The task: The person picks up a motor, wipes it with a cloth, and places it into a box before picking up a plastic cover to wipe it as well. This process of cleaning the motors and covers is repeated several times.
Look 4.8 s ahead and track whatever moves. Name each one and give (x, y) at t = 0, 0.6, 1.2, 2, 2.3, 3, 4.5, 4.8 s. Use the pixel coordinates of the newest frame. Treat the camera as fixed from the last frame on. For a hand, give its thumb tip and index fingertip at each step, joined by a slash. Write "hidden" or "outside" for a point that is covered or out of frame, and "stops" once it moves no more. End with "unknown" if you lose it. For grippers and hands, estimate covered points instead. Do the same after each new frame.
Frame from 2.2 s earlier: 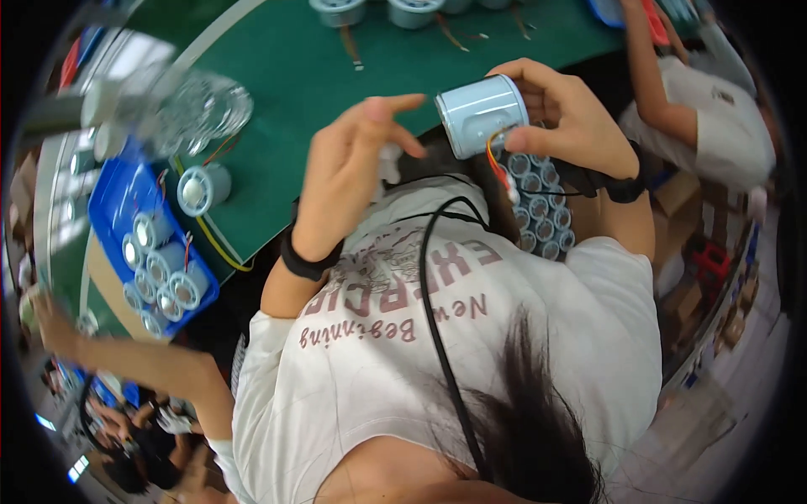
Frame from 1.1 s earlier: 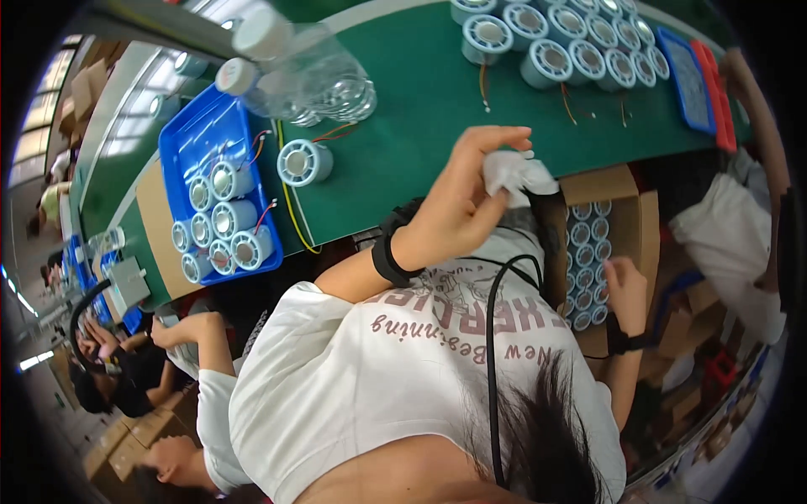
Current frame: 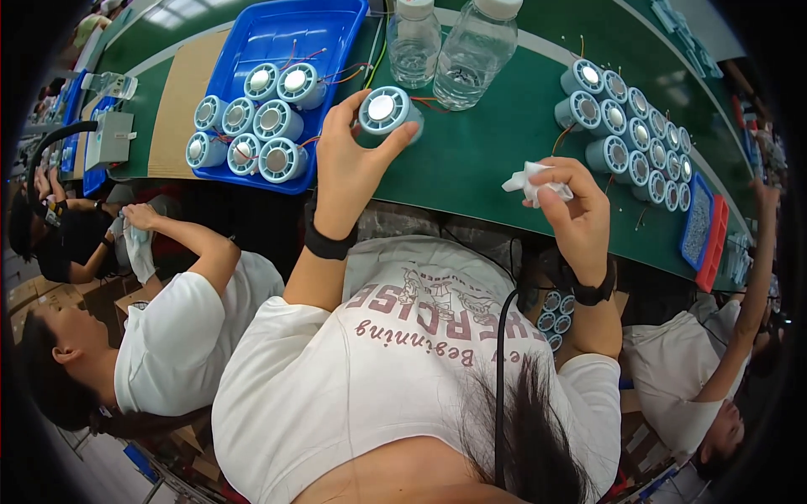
white wiping cloth: (535, 184) (523, 192) hidden hidden (575, 218) (576, 238) (520, 224) (579, 200)
light blue cylindrical motor: (390, 115) (471, 190) (500, 216) (500, 222) (493, 218) (483, 207) (480, 188) (411, 223)
left hand: (410, 134)/(369, 93) (488, 215)/(473, 136) (506, 290)/(476, 96) (510, 282)/(488, 135) (507, 270)/(493, 149) (501, 275)/(476, 126) (489, 206)/(472, 129) (421, 232)/(429, 164)
right hand: (532, 195)/(529, 169) (495, 228)/(509, 164) (489, 239)/(496, 158) (495, 229)/(493, 173) (550, 218)/(559, 174) (581, 272)/(577, 236) (492, 226)/(509, 176) (586, 211)/(600, 191)

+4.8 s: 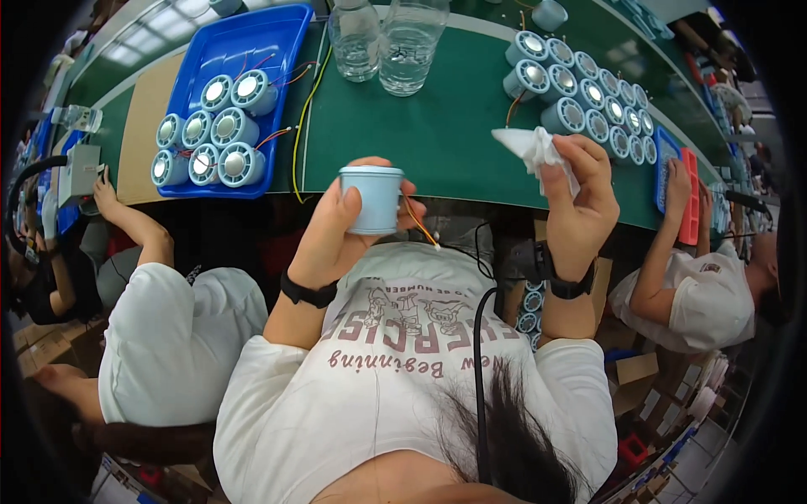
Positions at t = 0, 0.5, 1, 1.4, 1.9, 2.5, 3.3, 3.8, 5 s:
white wiping cloth: (536, 151) (577, 129) (609, 112) (629, 102) (653, 163) (648, 190) (635, 133) (627, 109) (593, 90)
light blue cylindrical motor: (371, 199) (350, 104) (342, 106) stops
light blue cylindrical motor: hidden (569, 18) (584, 30) (584, 83) (603, 139) (606, 166) (560, 265) (579, 256) (579, 256)
light blue cylindrical motor: hidden outside outside outside outside outside outside outside (520, 71)
left hand: (380, 203)/(383, 143) (367, 132)/(341, 83) (372, 152)/(360, 96) (544, 140)/(558, 62) (584, 174)/(584, 101) (585, 189)/(596, 125) (578, 169)/(582, 147) (566, 157)/(575, 135) (511, 87)/(511, 69)
right hand: (546, 161)/(556, 138) (619, 27)/(612, 15) (587, 46)/(582, 14) (594, 109)/(582, 59) (636, 186)/(613, 106) (612, 200)/(615, 143) (552, 263)/(572, 269) (627, 78)/(624, 63) (546, 134)/(541, 36)

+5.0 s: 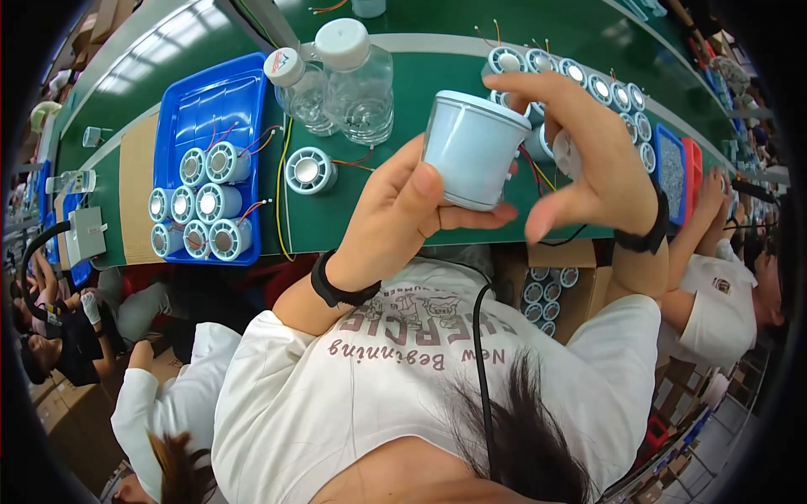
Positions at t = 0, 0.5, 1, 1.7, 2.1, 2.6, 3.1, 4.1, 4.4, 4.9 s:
white wiping cloth: (566, 154) (573, 217) (582, 230) (596, 253) hidden hidden hidden (595, 250) (594, 242) (576, 269)
light blue cylindrical motor: (473, 149) (512, 193) (514, 199) (550, 236) (565, 311) hidden hidden hidden hidden hidden
light blue cylindrical motor: (368, 6) (368, 6) (368, 6) (368, 6) (368, 6) (368, 6) (505, 8) (533, 232) (527, 235) (519, 247)
left hand: (456, 186)/(474, 123) (498, 258)/(479, 122) (504, 243)/(494, 133) (517, 262)/(584, 194) (532, 230)/(562, 191) (509, 199)/(533, 169) (428, 201)/(448, 176) (493, 246)/(509, 188) (489, 242)/(502, 169) (484, 250)/(493, 193)
right hand: (507, 216)/(501, 87) (512, 227)/(542, 144) (515, 262)/(552, 158) (563, 265)/(568, 206) (555, 312)/(576, 300) (601, 247)/(612, 229) (503, 24)/outside (548, 268)/(552, 172) (542, 272)/(542, 180) (520, 294)/(530, 201)

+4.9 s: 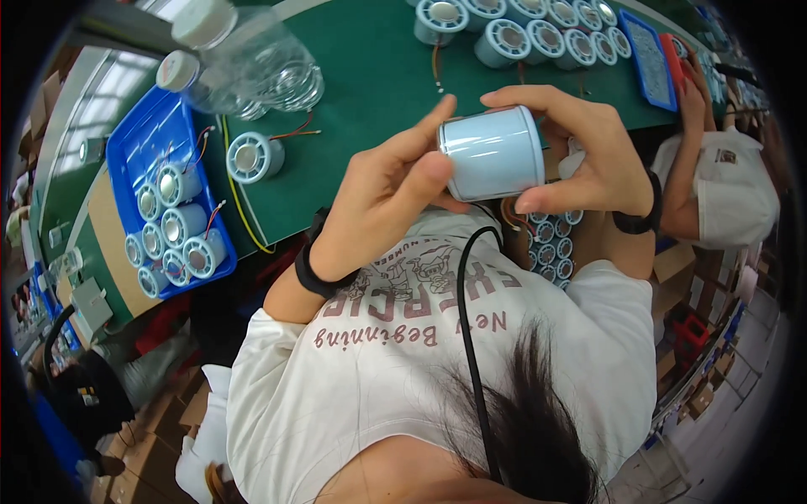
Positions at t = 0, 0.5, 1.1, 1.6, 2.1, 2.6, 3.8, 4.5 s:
white wiping cloth: (571, 164) hidden hidden (556, 143) (459, 99) (442, 101) (442, 81) (453, 185)
light blue cylindrical motor: (255, 157) (257, 155) (282, 189) (327, 153) (338, 174) (345, 195) (386, 199) (389, 197)
light blue cylindrical motor: (492, 154) (586, 238) (569, 233) hidden hidden hidden hidden hidden
left hand: (450, 170)/(447, 106) (261, 169)/(213, 147) (291, 208)/(253, 156) (305, 166)/(314, 89) (394, 249)/(296, 110) (413, 249)/(278, 128) (428, 271)/(333, 129) (397, 226)/(243, 144)
right hand: (514, 210)/(491, 100) (579, 242)/(600, 237) (569, 231)/(598, 236) (566, 152)/(567, 129) (476, 105)/(474, 69) (462, 123)/(461, 86) (454, 89)/(453, 66) (411, 242)/(377, 128)

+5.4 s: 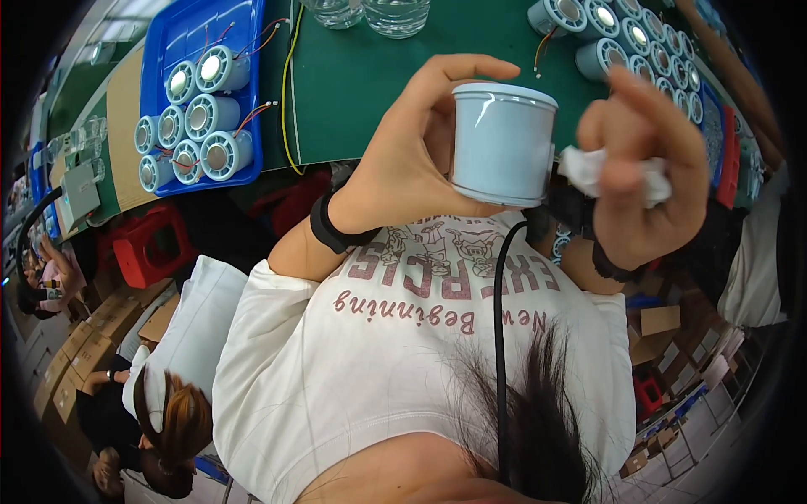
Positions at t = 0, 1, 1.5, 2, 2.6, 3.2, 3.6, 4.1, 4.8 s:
white wiping cloth: (612, 176) hidden hidden (656, 243) (640, 104) outside (597, 157) (634, 185) (639, 185)
light blue cylindrical motor: (502, 145) (624, 234) (575, 273) hidden hidden hidden hidden hidden hidden
light blue cylindrical motor: hidden outside outside outside outside outside (510, 120) (551, 135) (565, 144)
left hand: (514, 219)/(511, 72) (519, 192)/(571, 126) (533, 145)/(557, 101) (521, 142)/(554, 107) (424, 139)/(440, 104) (431, 127)/(438, 75) (510, 150)/(514, 72) (552, 180)/(564, 107) (547, 193)/(563, 87)
right hand: (583, 188)/(609, 66) (613, 238)/(641, 223) (563, 266)/(585, 277) (664, 234)/(675, 212) outside outside (549, 161)/(582, 35) (555, 213)/(639, 105) (547, 230)/(627, 106)

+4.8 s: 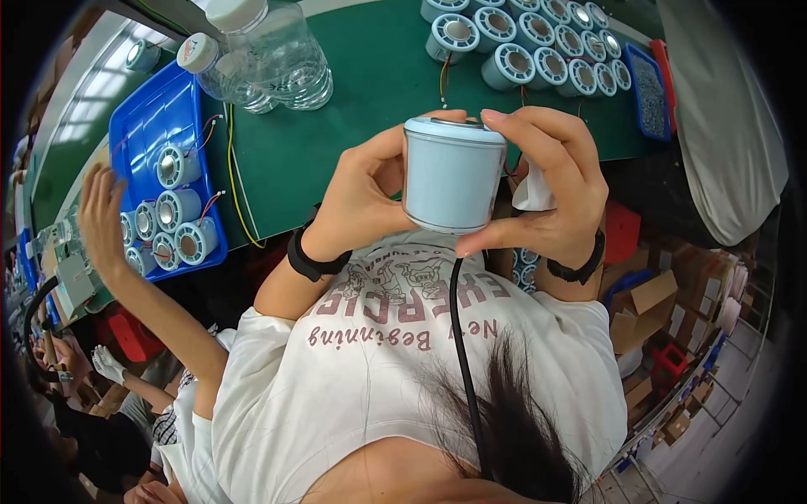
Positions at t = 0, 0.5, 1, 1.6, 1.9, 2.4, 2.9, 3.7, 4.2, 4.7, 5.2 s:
white wiping cloth: (532, 186) (544, 157) (469, 189) (532, 106) (507, 144) hidden hidden hidden hidden hidden hidden
light blue cylindrical motor: (453, 174) (435, 168) (438, 179) (436, 170) (438, 151) (442, 167) (449, 195) (558, 296) (549, 302) hidden hidden
left hand: (456, 220)/(450, 118) (447, 215)/(424, 91) (441, 236)/(444, 128) (438, 226)/(437, 111) (429, 197)/(365, 60) (446, 252)/(169, 123) (451, 266)/(385, 64) (426, 156)/(362, 47) (411, 145)/(404, 86) (371, 181)/(375, 149) (297, 203)/(282, 174)
right hand: (459, 254)/(492, 120) (493, 229)/(526, 108) (440, 193)/(407, 152) (544, 90)/(513, 45) (455, 193)/(469, 96) (443, 201)/(446, 105) (464, 239)/(423, 142) (546, 293)/(565, 296) (557, 300)/(567, 300) outside outside

